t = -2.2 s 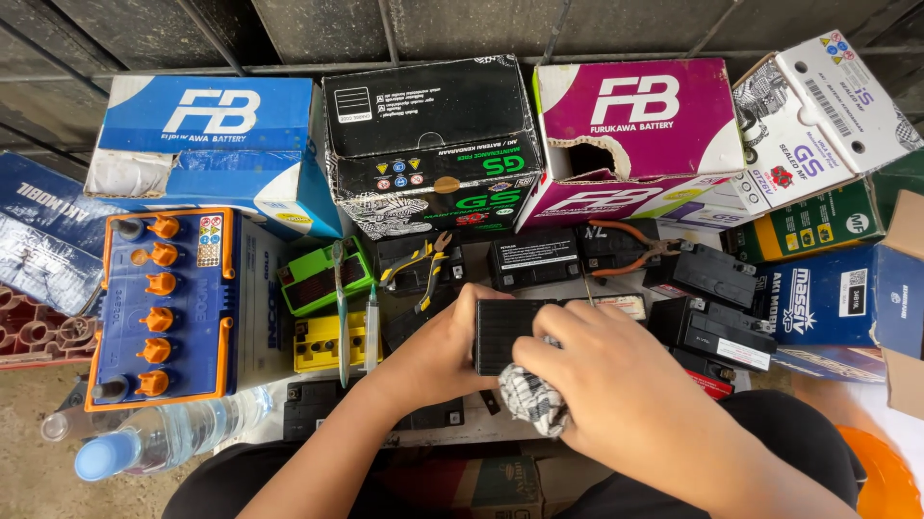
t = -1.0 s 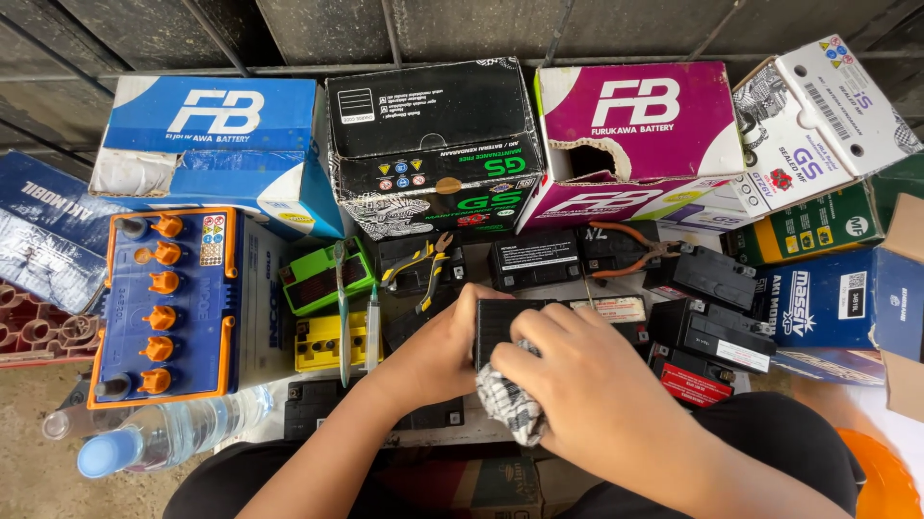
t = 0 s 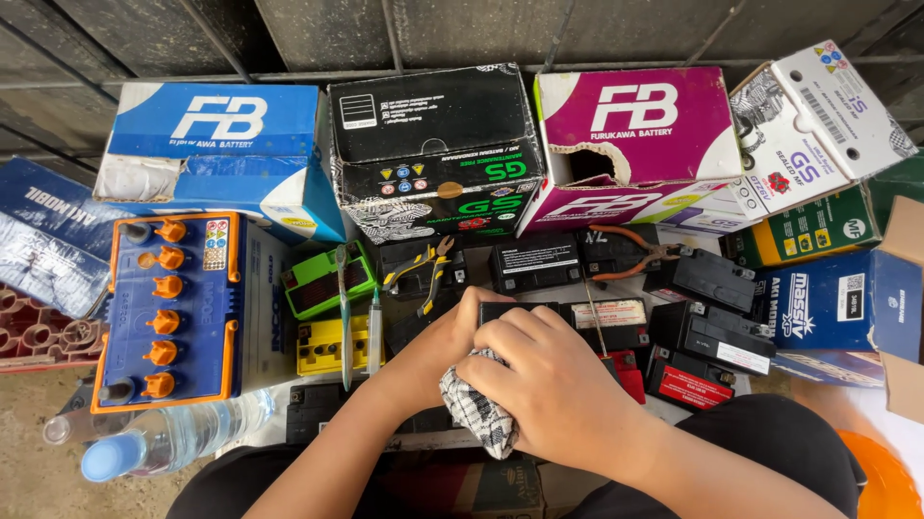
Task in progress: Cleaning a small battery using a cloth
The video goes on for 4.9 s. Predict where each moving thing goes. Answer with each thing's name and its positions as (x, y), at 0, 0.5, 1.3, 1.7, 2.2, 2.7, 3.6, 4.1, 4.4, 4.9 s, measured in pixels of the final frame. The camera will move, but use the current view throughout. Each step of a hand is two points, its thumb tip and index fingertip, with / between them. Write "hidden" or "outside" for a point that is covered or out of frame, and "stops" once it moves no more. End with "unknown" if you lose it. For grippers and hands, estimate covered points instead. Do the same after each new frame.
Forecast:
black-and-white checkered cloth: (479, 407) (479, 406) (488, 405) (538, 395) (507, 399) (517, 315) (548, 378) (526, 335) (533, 374) (517, 334)
right hand: (475, 395)/(470, 375) (476, 395)/(465, 370) (493, 399)/(482, 373) (583, 409)/(551, 376) (525, 404)/(512, 376) (541, 323)/(519, 290) (594, 387)/(556, 357) (565, 352)/(534, 312) (571, 394)/(546, 355) (542, 348)/(516, 304)

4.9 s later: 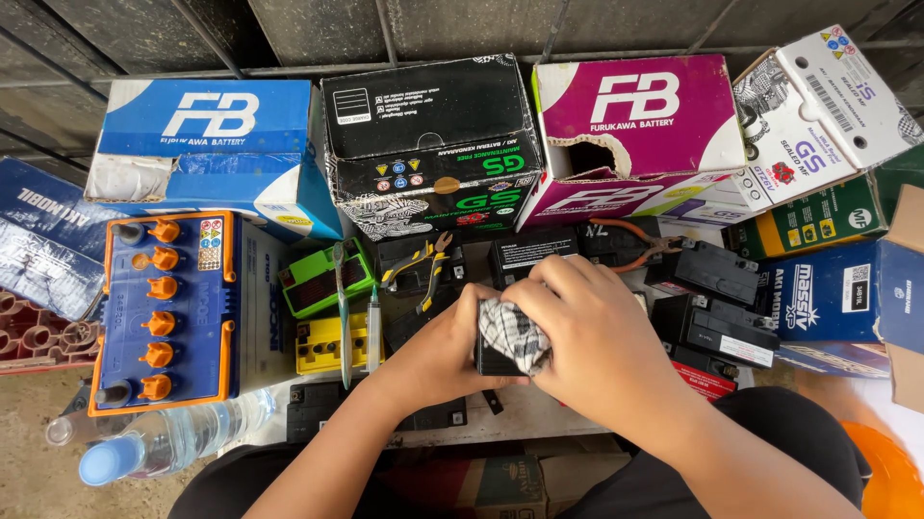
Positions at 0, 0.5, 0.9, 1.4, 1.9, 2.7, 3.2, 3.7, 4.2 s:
black-and-white checkered cloth: (514, 333) (518, 354) (517, 393) (516, 348) (511, 314) (513, 343) (519, 317) (516, 382) (514, 351)
left hand: (523, 388)/(498, 310) (512, 384)/(500, 305) (506, 372)/(500, 309) (512, 386)/(499, 306) (520, 386)/(490, 308) (511, 383)/(497, 307) (524, 385)/(495, 301) (507, 372)/(502, 305) (511, 383)/(498, 307)
right hand: (539, 347)/(512, 303) (530, 373)/(517, 327) (544, 398)/(518, 370) (527, 371)/(518, 323) (537, 324)/(513, 285) (522, 357)/(512, 316) (547, 325)/(513, 284) (515, 392)/(495, 354) (525, 374)/(492, 311)

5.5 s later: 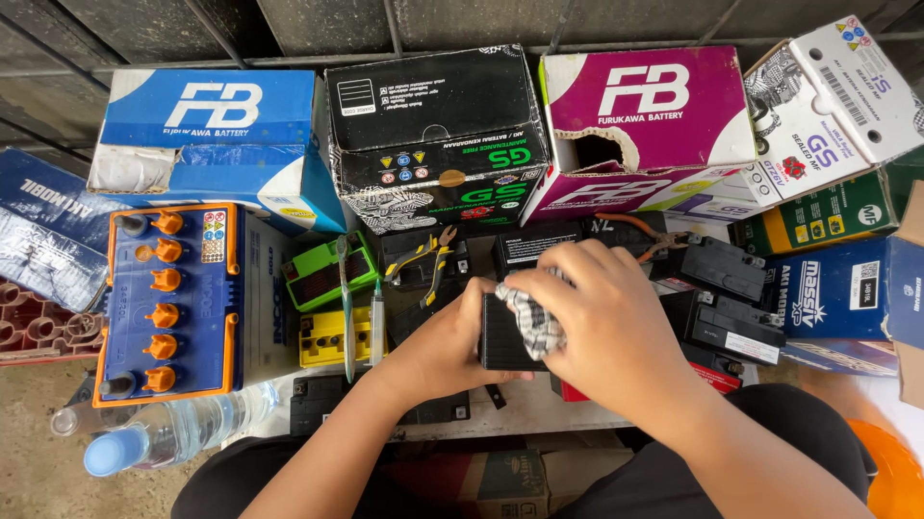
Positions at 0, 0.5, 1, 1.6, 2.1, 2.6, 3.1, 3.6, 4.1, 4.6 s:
black-and-white checkered cloth: (534, 320) (506, 322) (543, 319) (561, 309) (505, 330) (549, 361) (504, 358) (520, 354) (538, 335) (510, 315)
left hand: (526, 383)/(497, 302) (514, 373)/(503, 288) (529, 382)/(505, 302) (528, 382)/(507, 298) (517, 374)/(500, 307) (528, 385)/(507, 298) (517, 381)/(506, 301) (515, 381)/(503, 299) (529, 384)/(506, 299) (525, 379)/(505, 279)
right hand: (556, 330)/(517, 283) (533, 330)/(488, 284) (567, 335)/(528, 289) (588, 326)/(548, 281) (526, 327)/(480, 286) (564, 368)/(538, 336) (537, 366)/(488, 326) (516, 369)/(496, 323) (564, 358)/(529, 306) (531, 330)/(494, 279)

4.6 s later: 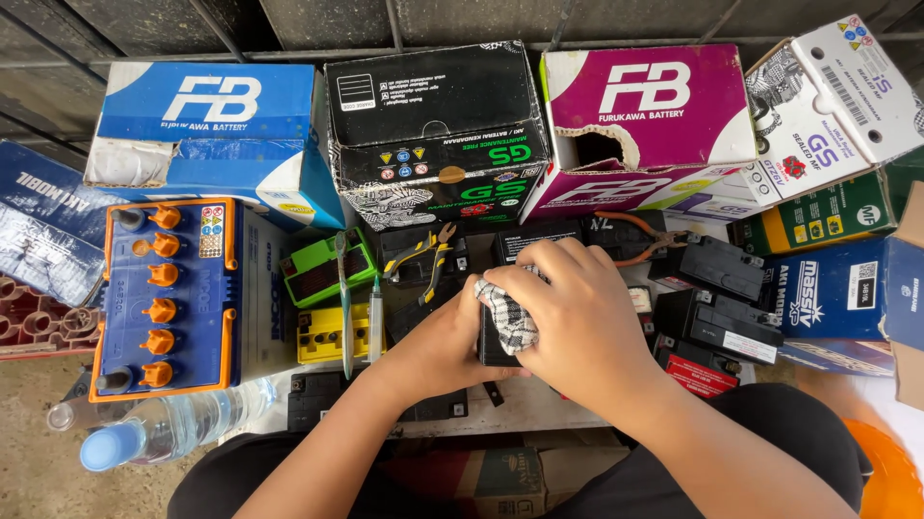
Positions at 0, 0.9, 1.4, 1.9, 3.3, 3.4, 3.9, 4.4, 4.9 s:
black-and-white checkered cloth: (508, 313) (508, 329) (502, 328) (543, 311) (496, 315) (491, 317) (548, 367) (501, 332) (550, 259)
left hand: (523, 376)/(504, 277) (513, 374)/(496, 308) (513, 371)/(499, 302) (524, 381)/(504, 298) (523, 378)/(493, 279) (517, 377)/(494, 288) (526, 379)/(512, 296) (514, 376)/(498, 279) (525, 380)/(505, 295)
right hand: (530, 327)/(493, 276) (501, 334)/(492, 294) (510, 331)/(475, 285) (562, 327)/(541, 287) (515, 315)/(485, 275) (513, 318)/(481, 277) (589, 383)/(557, 344) (520, 334)/(477, 288) (551, 261)/(535, 217)

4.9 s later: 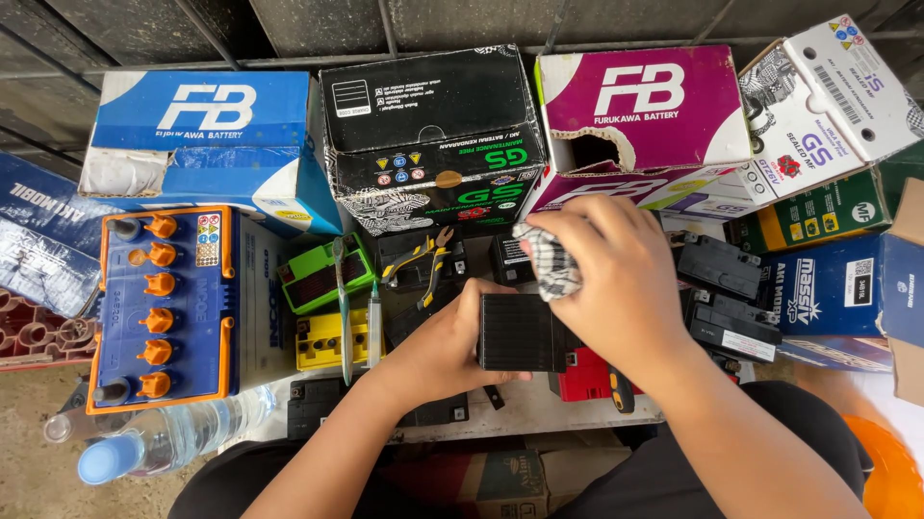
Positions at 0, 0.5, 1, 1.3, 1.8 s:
black-and-white checkered cloth: (549, 262) (520, 332) (541, 271) (512, 343) (580, 257)
right hand: (550, 263)/(534, 221) (529, 338)/(499, 298) (556, 282)/(526, 234) (512, 350)/(492, 311) (547, 259)/(552, 232)

